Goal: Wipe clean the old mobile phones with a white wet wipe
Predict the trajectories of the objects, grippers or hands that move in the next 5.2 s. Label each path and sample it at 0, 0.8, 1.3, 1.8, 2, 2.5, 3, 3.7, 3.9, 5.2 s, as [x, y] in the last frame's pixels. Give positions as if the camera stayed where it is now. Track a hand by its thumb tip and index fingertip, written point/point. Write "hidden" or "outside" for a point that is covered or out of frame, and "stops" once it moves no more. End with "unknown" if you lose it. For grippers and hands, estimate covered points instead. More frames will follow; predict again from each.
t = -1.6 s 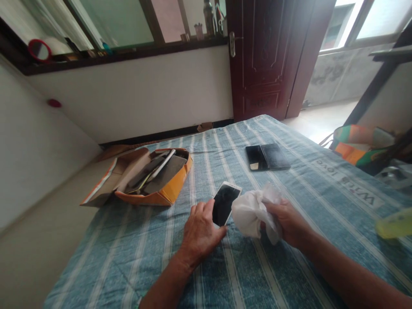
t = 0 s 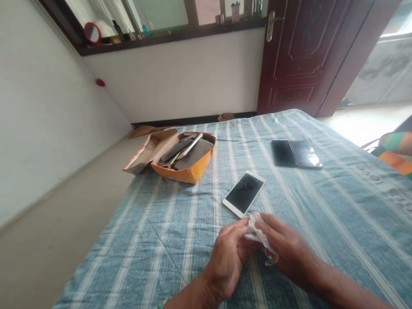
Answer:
white wet wipe: [259, 235] [265, 246] [266, 245] [246, 208] [238, 210] [227, 206] [227, 204] [250, 187] [241, 201] [258, 184]
left hand: [250, 229]/[259, 220] [267, 240]/[264, 243] [259, 239]/[257, 246] [236, 217]/[226, 197] [236, 219]/[225, 194] [231, 221]/[225, 196] [231, 222]/[227, 197] [234, 221]/[227, 197] [236, 218]/[227, 196] [237, 215]/[228, 193]
right hand: [266, 238]/[251, 228] [264, 244]/[251, 245] [257, 243]/[251, 225] [255, 213]/[243, 215] [239, 220]/[242, 227] [229, 215]/[233, 217] [228, 216]/[232, 216] [252, 193]/[249, 197] [244, 211]/[243, 213] [261, 190]/[258, 194]

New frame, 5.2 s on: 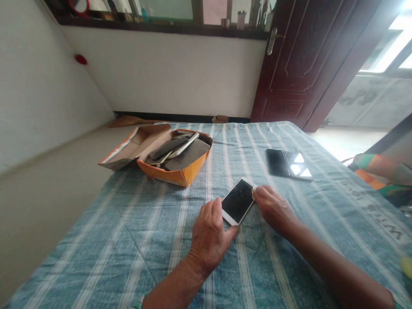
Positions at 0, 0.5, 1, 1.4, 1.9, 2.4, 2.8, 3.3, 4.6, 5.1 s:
white smartphone with gold back: [238, 202] [241, 194] [235, 204] [242, 195] [235, 204] [235, 203] [236, 205] [243, 194] [239, 199] [239, 200]
white wet wipe: [254, 192] [223, 202] [229, 192] [222, 200] [236, 184] [231, 190] [226, 195] [220, 202] [251, 187] [253, 190]
right hand: [257, 199]/[253, 203] [224, 213]/[223, 213] [232, 200]/[232, 204] [225, 207]/[227, 211] [242, 187]/[239, 193] [243, 187]/[241, 192] [231, 199]/[231, 204] [223, 208]/[225, 212] [257, 194]/[253, 197] [259, 197]/[254, 199]

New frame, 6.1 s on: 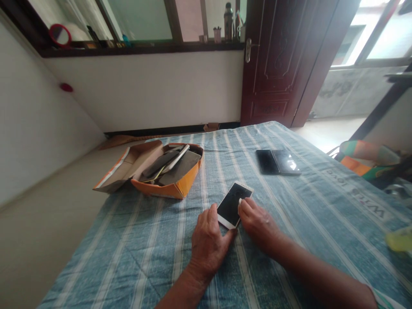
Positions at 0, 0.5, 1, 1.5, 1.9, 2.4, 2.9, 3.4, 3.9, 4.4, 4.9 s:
white smartphone with gold back: [233, 204] [233, 204] [232, 201] [231, 191] [227, 195] [226, 193] [224, 192] [226, 188] [225, 188] [225, 186] [221, 195]
white wet wipe: [241, 202] [245, 198] [254, 192] [224, 202] [233, 180] [236, 175] [227, 184] [214, 199] [211, 200] [212, 199] [228, 179]
left hand: [228, 227]/[217, 206] [230, 228]/[222, 213] [231, 220]/[222, 223] [219, 212]/[219, 222] [219, 210]/[219, 220] [218, 210]/[217, 207] [218, 210]/[216, 204] [213, 207]/[213, 208] stops
right hand: [242, 213]/[239, 214] [250, 205]/[244, 205] [260, 195]/[252, 189] [231, 208]/[223, 203] [238, 183]/[233, 183] [242, 177]/[235, 179] [236, 185]/[227, 187] [219, 203]/[217, 202] [217, 205]/[215, 204] [217, 204]/[215, 203] [229, 180]/[229, 182]

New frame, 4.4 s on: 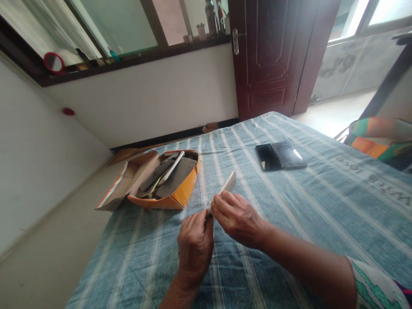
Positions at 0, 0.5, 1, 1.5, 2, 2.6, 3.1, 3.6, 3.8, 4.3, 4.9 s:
white smartphone with gold back: [223, 191] [219, 202] [222, 199] [219, 199] [224, 200] [218, 214] [223, 199] [223, 204] [219, 209] [209, 209] [229, 186]
white wet wipe: [210, 208] [226, 183] [239, 178] [233, 178] [242, 178] [218, 197] [237, 170] [221, 182] [218, 186] [208, 197] [228, 176]
left hand: [209, 216]/[210, 216] [212, 216]/[212, 214] [212, 217]/[213, 215] [212, 217]/[212, 216] [214, 219]/[215, 217] [214, 207]/[214, 203] [217, 202]/[216, 199] [217, 199]/[218, 200] [214, 203]/[215, 208] [208, 206]/[212, 212] [228, 181]/[230, 185]
right hand: [216, 213]/[214, 211] [227, 184]/[228, 186] [238, 178]/[234, 181] [235, 179]/[229, 180] [241, 179]/[236, 179] [229, 198]/[215, 198] [241, 169]/[234, 166] [227, 187]/[225, 192] [224, 194]/[218, 191] [217, 209]/[209, 198] [236, 180]/[227, 176]

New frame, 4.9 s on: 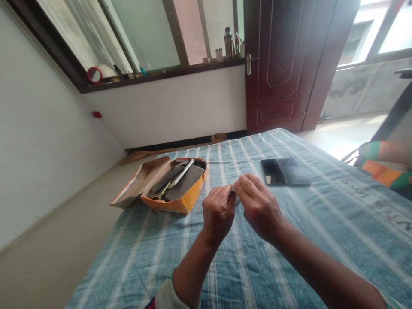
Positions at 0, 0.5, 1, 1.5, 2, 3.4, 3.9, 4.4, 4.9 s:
white smartphone with gold back: [234, 196] [235, 190] [235, 189] [220, 195] [219, 200] [232, 203] [232, 201] [240, 199] [240, 200]
white wet wipe: [234, 186] [237, 178] [240, 173] [234, 188] [236, 194] [244, 185] [252, 192] [258, 184] [256, 185]
left hand: [233, 190]/[235, 195] [230, 185]/[233, 188] [229, 188]/[231, 187] [210, 203]/[212, 200] [209, 210]/[209, 206] [217, 207]/[217, 207] [216, 205]/[216, 206] [225, 199]/[226, 201] [229, 219]/[229, 195]
right hand: [241, 191]/[233, 186] [242, 181]/[235, 177] [246, 176]/[236, 172] [235, 192]/[229, 195] [236, 197]/[236, 201] [251, 190]/[243, 189] [254, 195]/[249, 199] [261, 187]/[258, 192] [259, 187]/[256, 192]

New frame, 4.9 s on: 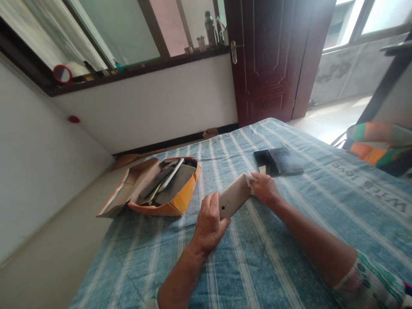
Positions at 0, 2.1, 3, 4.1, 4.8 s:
white smartphone with gold back: [234, 197] [231, 196] [229, 196] [228, 201] [226, 201]
white wet wipe: [250, 179] hidden [218, 211] [238, 191] [225, 189]
left hand: [225, 217]/[223, 193] [226, 221]/[215, 201] stops
right hand: [253, 181]/[250, 187] [218, 213]/[217, 216] [222, 214]/[218, 216] [243, 195]/[237, 195] [229, 193]/[228, 195]

